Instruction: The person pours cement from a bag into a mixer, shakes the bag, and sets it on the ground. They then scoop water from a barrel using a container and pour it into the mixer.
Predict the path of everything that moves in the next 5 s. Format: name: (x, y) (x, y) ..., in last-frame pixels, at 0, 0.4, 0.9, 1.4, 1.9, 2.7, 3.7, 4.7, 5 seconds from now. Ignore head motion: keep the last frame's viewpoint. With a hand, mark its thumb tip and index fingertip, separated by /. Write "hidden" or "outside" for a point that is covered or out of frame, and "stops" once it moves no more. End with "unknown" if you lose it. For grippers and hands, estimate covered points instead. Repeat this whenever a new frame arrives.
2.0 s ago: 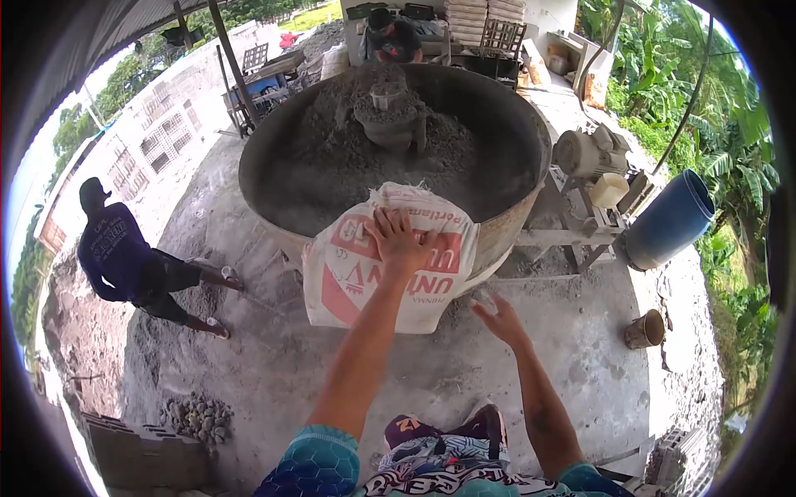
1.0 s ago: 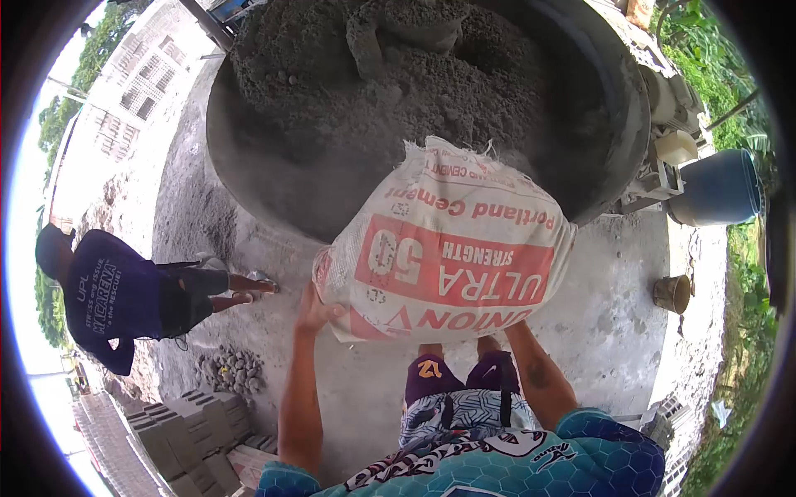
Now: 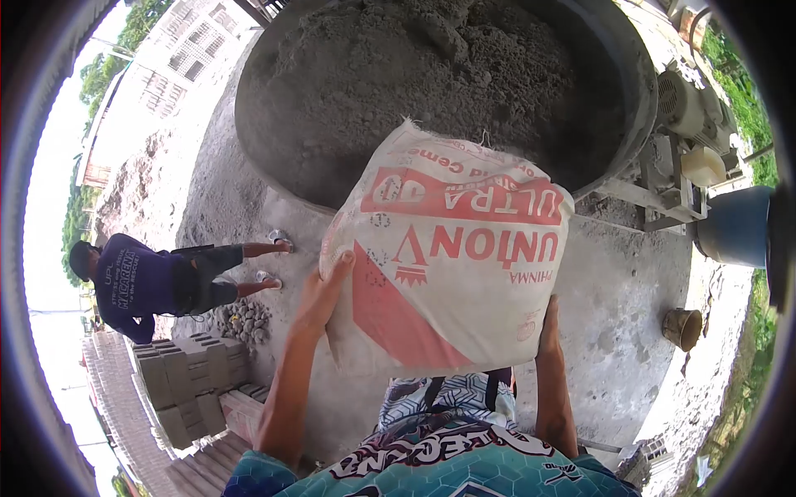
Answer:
white and red cement bag: (445, 255) (455, 235) (464, 221) (470, 234) (467, 255) (476, 249) (482, 240) (448, 252) (453, 255)
left hand: (344, 250)/(347, 257) (346, 238)/(355, 243) (355, 241)/(365, 240) (361, 244)/(376, 248) (357, 248)/(385, 239) (406, 258)/(383, 244) (424, 197)/(384, 213) (419, 230)/(379, 206) (420, 238)/(383, 206)
right hand: (557, 294)/(528, 285) (553, 299)/(530, 288) (559, 301)/(540, 287) (571, 300)/(555, 299) (579, 296)/(575, 298) (567, 278)/(536, 264) (564, 206)/(585, 190) (492, 187)/(507, 195) (493, 188)/(507, 195)

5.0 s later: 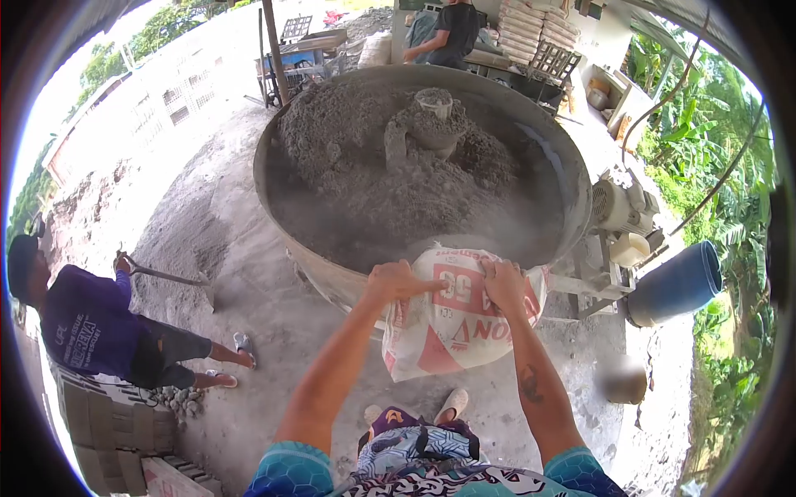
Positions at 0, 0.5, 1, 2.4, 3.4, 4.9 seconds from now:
white and red cement bag: (458, 311) (465, 311) (466, 307) (464, 299) (467, 294) (475, 294)
left hand: (445, 291)/(401, 274) (444, 295)/(402, 275) (446, 295)/(406, 266) (449, 281)/(416, 275) (437, 255)/(434, 273) (452, 263)/(441, 272)

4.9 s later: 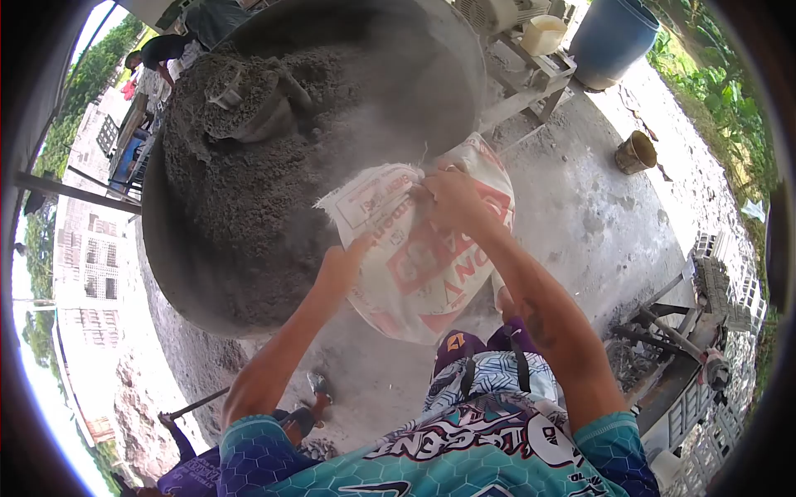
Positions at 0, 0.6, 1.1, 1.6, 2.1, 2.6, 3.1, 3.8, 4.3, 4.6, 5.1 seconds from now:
white and red cement bag: (423, 242) (434, 243) (424, 248) (438, 247) (446, 235) (446, 227) (451, 218) (426, 224) (401, 219) stops
left hand: (370, 241)/(371, 248) (365, 216)/(383, 224) (318, 228)/(344, 231) (366, 267)/(359, 263) (354, 258)/(340, 251) (351, 259)/(344, 260) (348, 253)/(348, 262) (383, 272)/(390, 251) (306, 225)/(321, 217) (301, 220)/(316, 211) (287, 217)/(293, 200)

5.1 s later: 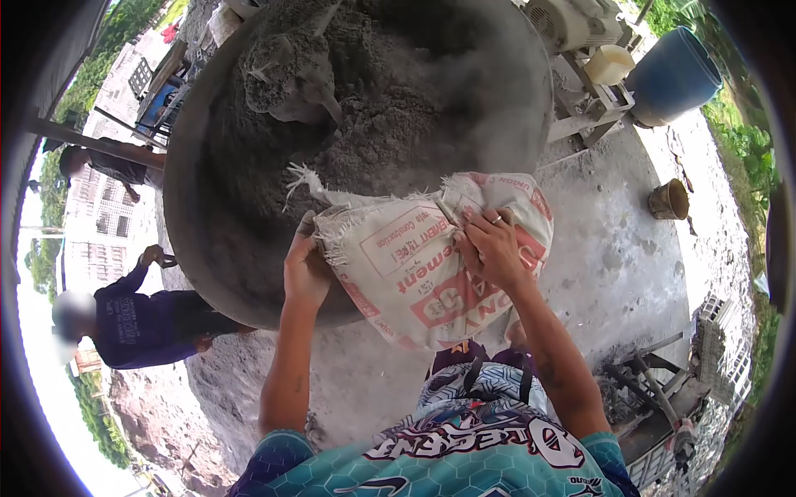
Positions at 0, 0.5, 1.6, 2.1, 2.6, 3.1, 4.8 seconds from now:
white and red cement bag: (433, 258) (457, 266) (555, 353) (685, 355) (675, 361) (626, 316) (626, 316)
left hand: (316, 232)/(324, 211) (367, 277)/(373, 274) (535, 352)/(518, 325) (700, 338)/(689, 322) (666, 323)/(662, 311) (681, 288)/(670, 284) (690, 104)/(684, 101)
right hand: (461, 235)/(473, 240) (463, 241)/(473, 243) (582, 338)/(571, 341) (688, 361)/(680, 364) (661, 370)/(660, 368) (579, 433)/(572, 435) (769, 190)/(764, 192)

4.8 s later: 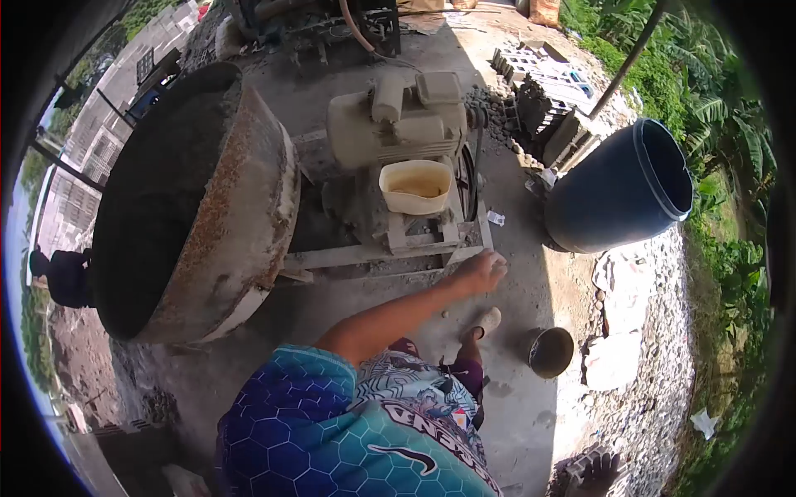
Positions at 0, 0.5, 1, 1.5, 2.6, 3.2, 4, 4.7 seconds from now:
cream plastic container: (415, 188) (415, 186) (418, 183) (441, 211) (605, 183) (677, 119) (627, 191) hidden
left hand: (503, 271)/(500, 263) (447, 204)/(443, 199) (437, 179)/(433, 163) (480, 193)/(479, 187) (540, 242)/(528, 242) (518, 379)/(517, 376) (561, 327)/(552, 336) (630, 343)/(625, 362)
right hand: (611, 463)/(610, 452) (671, 261)/(672, 257) (643, 227)/(646, 225) (615, 155)/(610, 147) (636, 205)/(637, 195) (696, 148)/(699, 141) (635, 189)/(636, 191) (585, 192)/(585, 191)

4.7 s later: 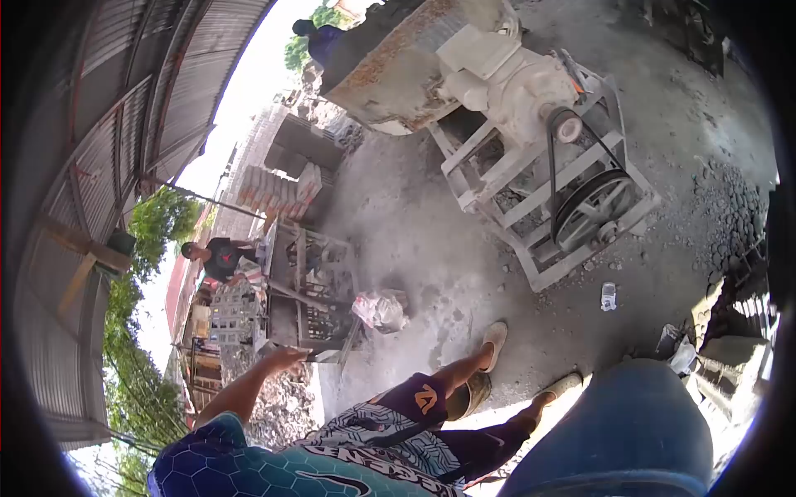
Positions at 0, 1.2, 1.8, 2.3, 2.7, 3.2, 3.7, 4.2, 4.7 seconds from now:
cream plastic container: hidden hidden hidden (283, 184) (297, 65) (291, 52) (304, 46) (327, 29) (335, 19)
left hand: (306, 354)/(305, 357) (349, 345)/(351, 350) (366, 285)/(370, 293) (345, 200)/(350, 204) (319, 212)/(324, 219) (320, 189)/(327, 194) (312, 166)/(317, 169) (316, 181)/(322, 186) (311, 175)/(317, 180)
right hand: (638, 410)/(641, 410) (519, 397)/(539, 391) (332, 233)/(348, 223) (226, 200)/(203, 199) (273, 71)/(276, 67) (275, 52)/(278, 47) (294, 38)/(296, 33) (321, 21)/(322, 17) (328, 13)/(328, 7)

